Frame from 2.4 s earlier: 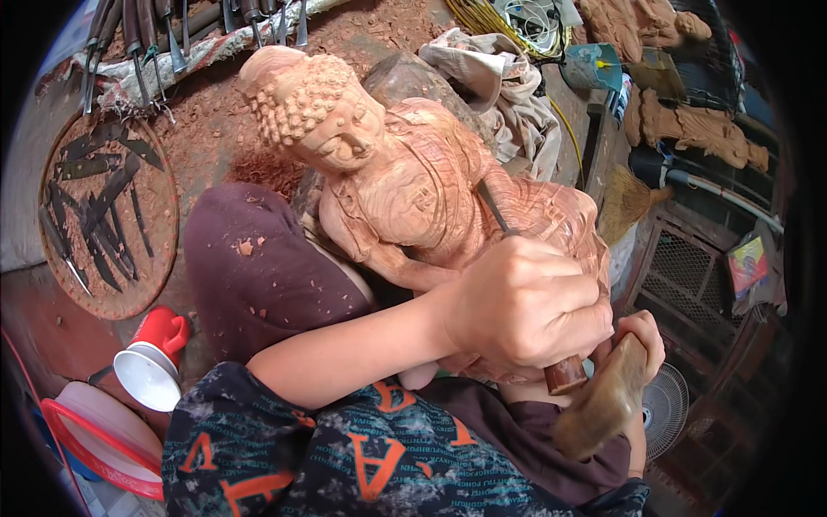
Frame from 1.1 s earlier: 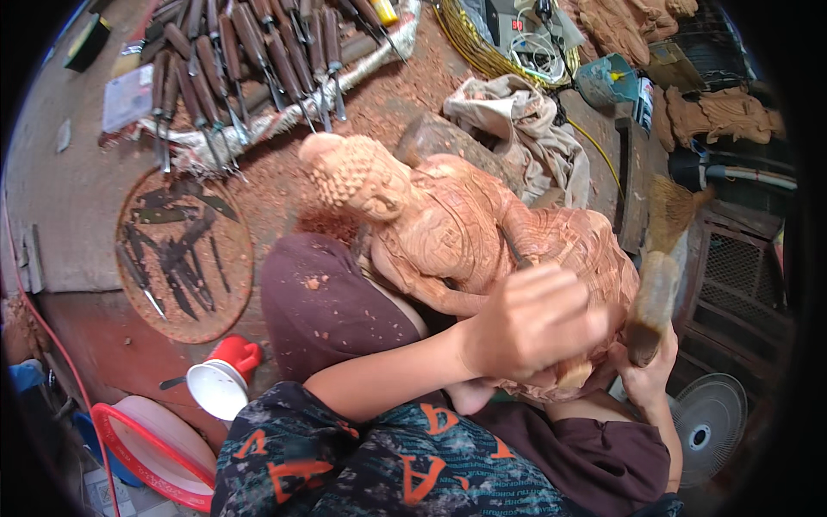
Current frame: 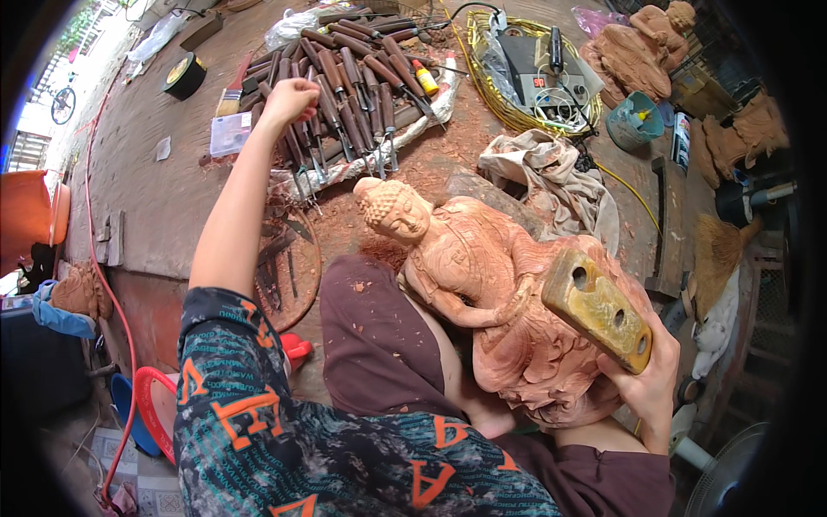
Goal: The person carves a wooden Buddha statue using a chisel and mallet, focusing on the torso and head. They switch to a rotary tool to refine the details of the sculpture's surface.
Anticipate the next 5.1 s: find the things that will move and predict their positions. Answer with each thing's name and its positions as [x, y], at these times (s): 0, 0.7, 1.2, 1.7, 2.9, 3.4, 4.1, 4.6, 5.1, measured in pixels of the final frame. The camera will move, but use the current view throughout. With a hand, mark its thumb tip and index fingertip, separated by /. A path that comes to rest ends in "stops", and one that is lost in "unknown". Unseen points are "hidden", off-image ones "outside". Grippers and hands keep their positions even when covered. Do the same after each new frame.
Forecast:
flat wooden mallet: [598, 310] [606, 308] [612, 313] [621, 306] [664, 127] [675, 122] [675, 163] [626, 161] [685, 256]
narrow wooden-handled chisel: hidden [374, 144] [338, 137] [491, 150] [498, 181] [498, 191] [483, 192] [486, 192] [457, 181]
left hand: [317, 94]/[319, 91] [375, 159]/[375, 153] [341, 138]/[348, 120] [495, 115]/[492, 92] [501, 125]/[513, 146] [495, 131]/[512, 153] [482, 131]/[491, 161] [505, 152]/[512, 185] [467, 142]/[498, 189]
right hand: [598, 360]/[627, 322] [602, 358]/[632, 321] [602, 363]/[635, 319] [600, 367]/[634, 323] [635, 161]/[642, 126] [652, 161]/[659, 133] [649, 171]/[657, 161] [640, 196]/[625, 137] [669, 317]/[687, 271]

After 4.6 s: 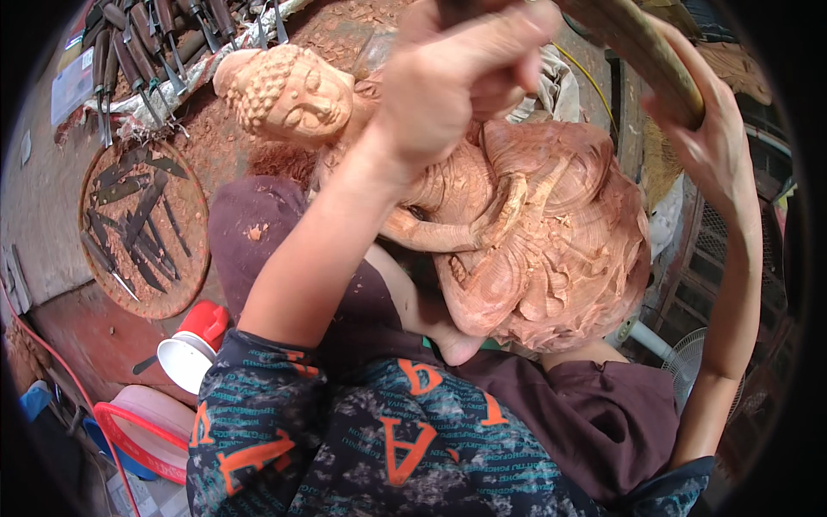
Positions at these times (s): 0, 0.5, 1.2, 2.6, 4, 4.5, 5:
wooden Buddha statue: [488, 200] [488, 200] [508, 209] [475, 189] [484, 181] [491, 197] [497, 195]
flat wooden mallet: [640, 52] [675, 168] [665, 178] [652, 172] [665, 173] [661, 177] [668, 190]
narrow wooden-handled chisel: [465, 52] [424, 25] [376, 73] hidden hidden hidden hidden
left hand: outside/[521, 44] outside/[498, 46] outside/[414, 10] [297, 61]/[282, 48] [261, 66]/[264, 37] [84, 127]/[93, 116] [128, 99]/[127, 85]
right hand: [653, 96]/[643, 26] [657, 228]/[676, 184] [638, 221]/[665, 195] [627, 210]/[651, 188] [632, 206]/[655, 187] [629, 209]/[652, 190] [635, 214]/[654, 199]

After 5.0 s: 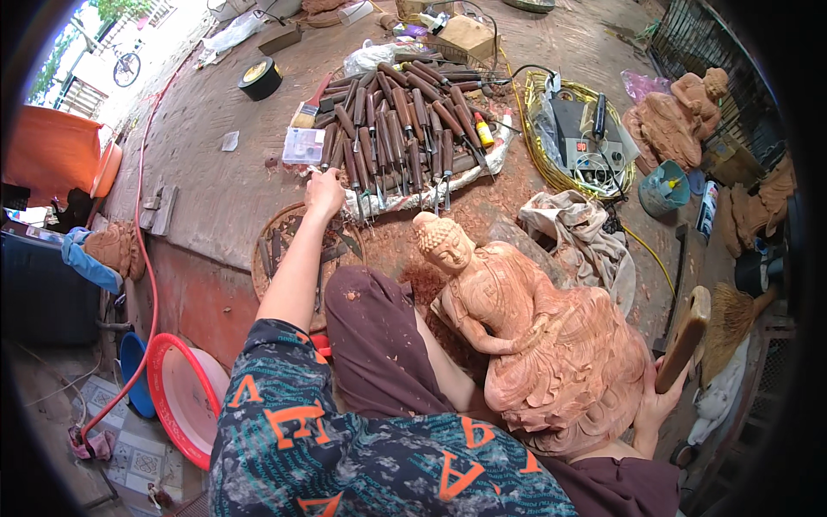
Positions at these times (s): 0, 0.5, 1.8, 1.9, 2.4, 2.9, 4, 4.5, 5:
flat wooden mallet: [684, 339] [684, 346] [653, 223] [697, 284] [552, 98] [547, 159] [645, 456] [646, 458] [612, 460]
wide flat wooden-handled chisel: hidden hidden [507, 225] [516, 225] [499, 220] [474, 218] [539, 363] [540, 360] [529, 368]
left hand: [333, 183]/[334, 172] [301, 172]/[304, 168] [493, 148]/[509, 171] [509, 145]/[519, 173] [496, 144]/[500, 172] [443, 143]/[467, 150] [557, 395]/[559, 375] [551, 403]/[559, 373] [556, 414]/[546, 385]
right hand: [652, 363]/[671, 349] [650, 368]/[672, 350] [640, 243]/[637, 208] [642, 223]/[641, 190] [629, 256]/[632, 202] [620, 267]/[622, 210] [627, 419]/[657, 416] [648, 401]/[661, 404] [645, 398]/[656, 399]

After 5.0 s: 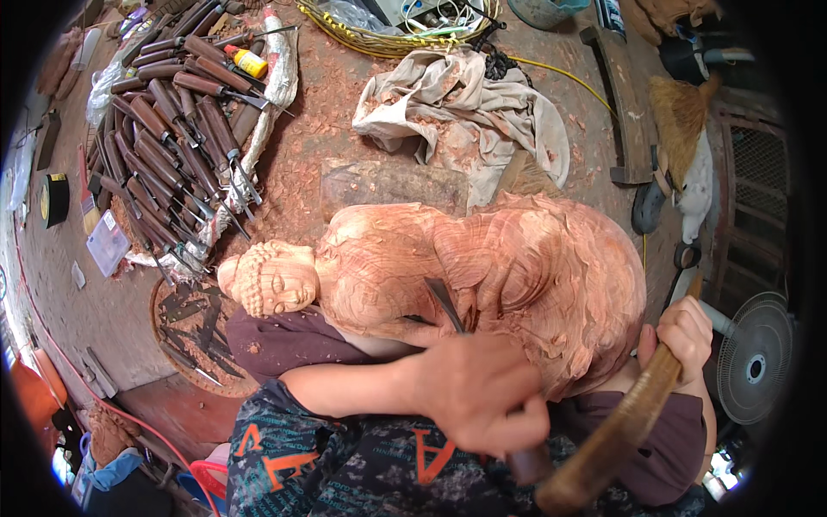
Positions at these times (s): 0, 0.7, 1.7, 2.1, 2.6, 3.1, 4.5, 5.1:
flat wooden mallet: [627, 420] [614, 419] [666, 421] [625, 408] [666, 413] [654, 414] [687, 415] [653, 427]
wide flat wooden-handled chisel: [481, 375] [477, 350] [483, 347] [484, 348] [482, 351] [475, 347] [496, 341] [489, 377]
left hand: [540, 418]/[512, 400] [509, 383]/[512, 371] [524, 394]/[508, 377] [522, 387]/[507, 372] [524, 384]/[510, 377] [509, 386]/[499, 376] [539, 381]/[526, 369] [541, 417]/[509, 420]
right hand: [649, 316]/[665, 328] [636, 320]/[655, 333] [648, 332]/[666, 345] [646, 319]/[664, 330] [638, 337]/[667, 341] [637, 334]/[660, 342] [661, 321]/[678, 330] [647, 318]/[670, 318]

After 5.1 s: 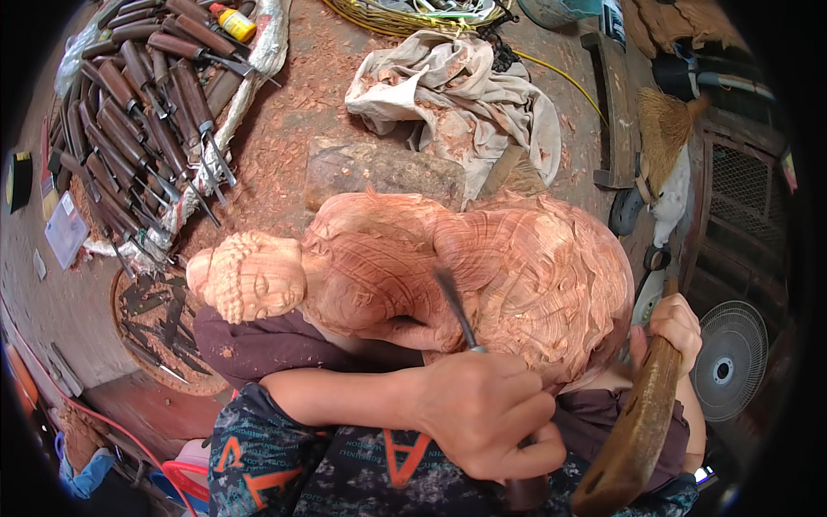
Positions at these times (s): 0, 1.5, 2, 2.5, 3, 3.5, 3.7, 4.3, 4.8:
flat wooden mallet: [640, 420] [631, 381] [656, 419] [630, 417] [596, 398] [637, 415] [673, 407] [633, 412] [606, 333]
wide flat wooden-handled chisel: [488, 381] [456, 349] [482, 353] [475, 351] [455, 349] [479, 354] [488, 345] [477, 339] [474, 355]
left hand: [541, 417]/[512, 423] [533, 410]/[492, 391] [552, 401]/[514, 380] [536, 394]/[507, 377] [524, 413]/[489, 383] [519, 376]/[505, 380] [532, 383]/[514, 371] [551, 397]/[497, 364] [524, 377]/[513, 376]
right hand: [632, 320]/[655, 321] [631, 308]/[653, 308] [625, 332]/[659, 327] [637, 317]/[658, 327] [626, 314]/[645, 314] [624, 318]/[652, 318] [634, 329]/[665, 328] [635, 319]/[655, 321] [599, 322]/[623, 297]

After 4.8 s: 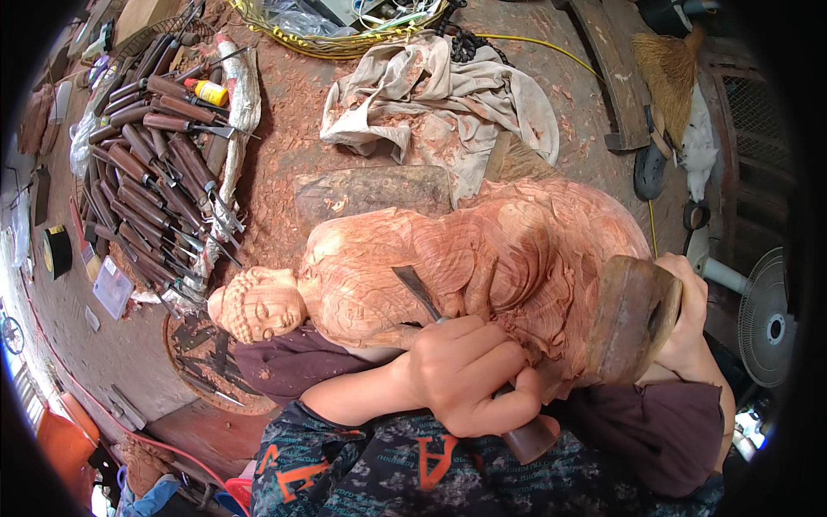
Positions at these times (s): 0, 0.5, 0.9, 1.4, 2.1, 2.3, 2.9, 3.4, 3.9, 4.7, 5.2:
flat wooden mallet: [633, 321] [621, 323] [615, 340] [637, 364] [622, 373] [629, 373] [628, 367] [637, 364] [635, 363] stops
wide flat wooden-handled chisel: [472, 359] [446, 354] [460, 368] [458, 363] [454, 363] [458, 359] [455, 364] [422, 376] [457, 354] [436, 357] [465, 354]
left hand: [530, 379]/[511, 380] [533, 406]/[485, 364] [531, 413]/[496, 389] [542, 411]/[497, 377] [542, 418]/[500, 373] [546, 416]/[495, 368] [522, 411]/[498, 383] [520, 457]/[476, 402] [509, 378]/[489, 372] [508, 447]/[471, 389] [507, 376]/[502, 368]

